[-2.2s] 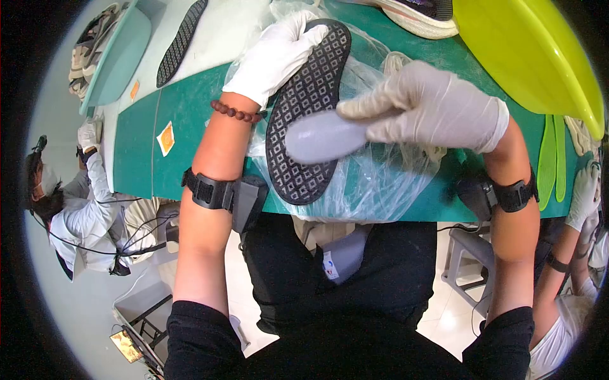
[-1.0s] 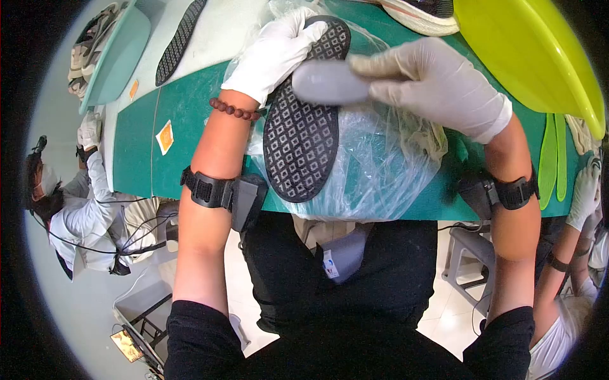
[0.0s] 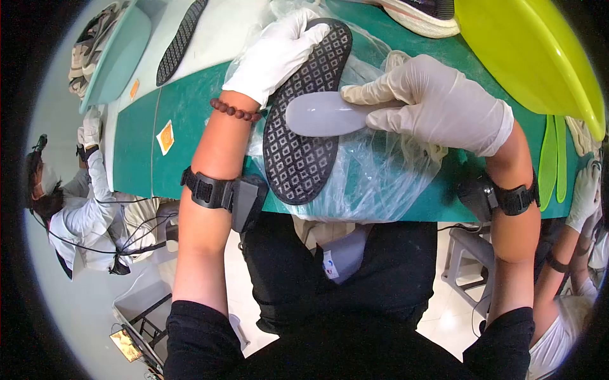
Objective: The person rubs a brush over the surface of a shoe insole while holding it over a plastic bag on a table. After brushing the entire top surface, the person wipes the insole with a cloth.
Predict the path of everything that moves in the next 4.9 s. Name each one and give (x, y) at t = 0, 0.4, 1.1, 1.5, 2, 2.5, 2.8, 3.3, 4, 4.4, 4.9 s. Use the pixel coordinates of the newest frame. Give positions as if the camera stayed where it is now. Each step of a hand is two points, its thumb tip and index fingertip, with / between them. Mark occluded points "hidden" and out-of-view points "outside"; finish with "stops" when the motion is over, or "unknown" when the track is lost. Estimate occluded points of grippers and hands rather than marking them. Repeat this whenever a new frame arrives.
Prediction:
grey plastic brush: (344, 113) (339, 121) (342, 90) (343, 112) (349, 81) (340, 128) (342, 104) (343, 115) (338, 104) (346, 89) (340, 109)
right hand: (373, 113)/(354, 90) (367, 125)/(345, 100) (367, 110)/(347, 85) (373, 113)/(352, 87) (373, 93)/(356, 65) (371, 133)/(346, 106) (369, 107)/(352, 81) (371, 121)/(350, 98) (366, 114)/(346, 86) (370, 112)/(348, 83) (370, 119)/(345, 90)

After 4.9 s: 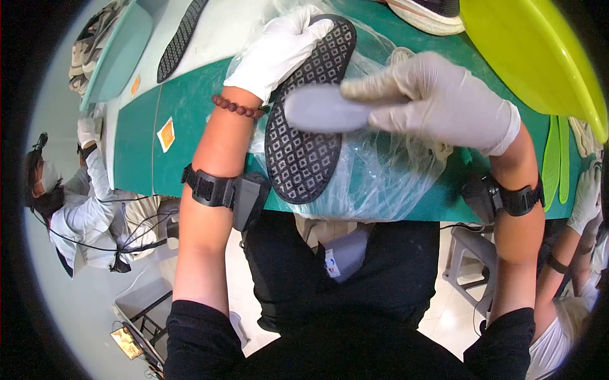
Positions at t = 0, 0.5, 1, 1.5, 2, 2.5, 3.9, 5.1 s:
grey plastic brush: (344, 106) (350, 114) (347, 90) (352, 99) (351, 76) (347, 126) (346, 89) (352, 97)
right hand: (375, 117)/(350, 87) (381, 123)/(356, 92) (375, 112)/(351, 76) (382, 118)/(359, 88) (376, 102)/(356, 72) (380, 143)/(351, 110) (380, 116)/(357, 83) (383, 116)/(348, 95)

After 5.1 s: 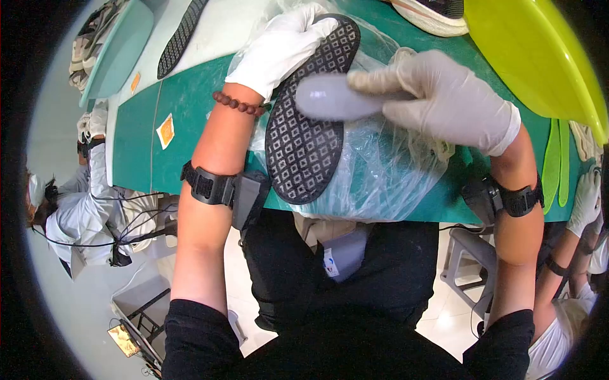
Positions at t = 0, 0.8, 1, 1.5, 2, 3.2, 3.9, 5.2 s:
grey plastic brush: (355, 97) (345, 131) (350, 107) (330, 97) (362, 148) (361, 69) (361, 74) (352, 147)
left hand: (335, 24)/(336, 24) (332, 25)/(331, 25) (333, 24)/(337, 24) (333, 20)/(328, 27) (335, 23)/(330, 25) (333, 25)/(331, 25) (319, 12)/(319, 15) (336, 19)/(329, 22)
right hand: (386, 117)/(351, 95) (386, 128)/(343, 101) (388, 115)/(354, 91) (386, 105)/(343, 77) (299, 155)/(265, 120) (378, 81)/(364, 50) (385, 87)/(364, 56) (381, 147)/(350, 120)

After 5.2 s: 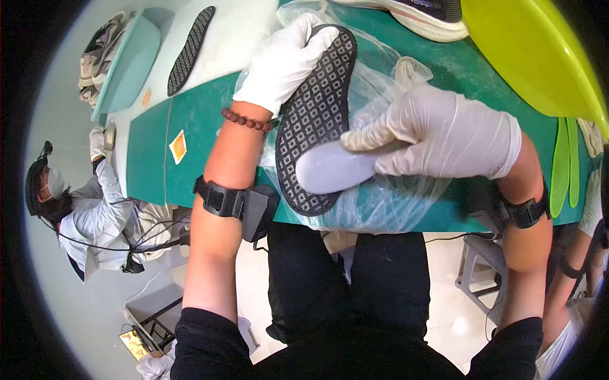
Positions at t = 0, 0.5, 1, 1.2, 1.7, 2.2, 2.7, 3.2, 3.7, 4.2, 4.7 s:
grey plastic brush: (354, 161) (355, 102) (349, 131) (351, 148) (354, 97) (348, 161) (355, 95) (345, 141) (345, 137) (351, 96) (338, 143)
right hand: (382, 159)/(351, 134) (377, 119)/(358, 95) (375, 136)/(353, 112) (379, 152)/(357, 131) (375, 119)/(358, 94) (375, 160)/(351, 139) (374, 111)/(359, 88) (372, 143)/(349, 118) (374, 142)/(347, 122) (377, 103)/(357, 80) (368, 146)/(343, 124)

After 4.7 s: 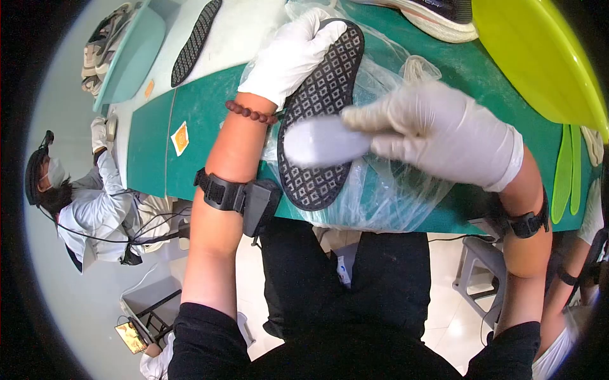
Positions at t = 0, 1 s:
grey plastic brush: (344, 139) (360, 88)
right hand: (375, 143)/(350, 120) (392, 103)/(369, 71)

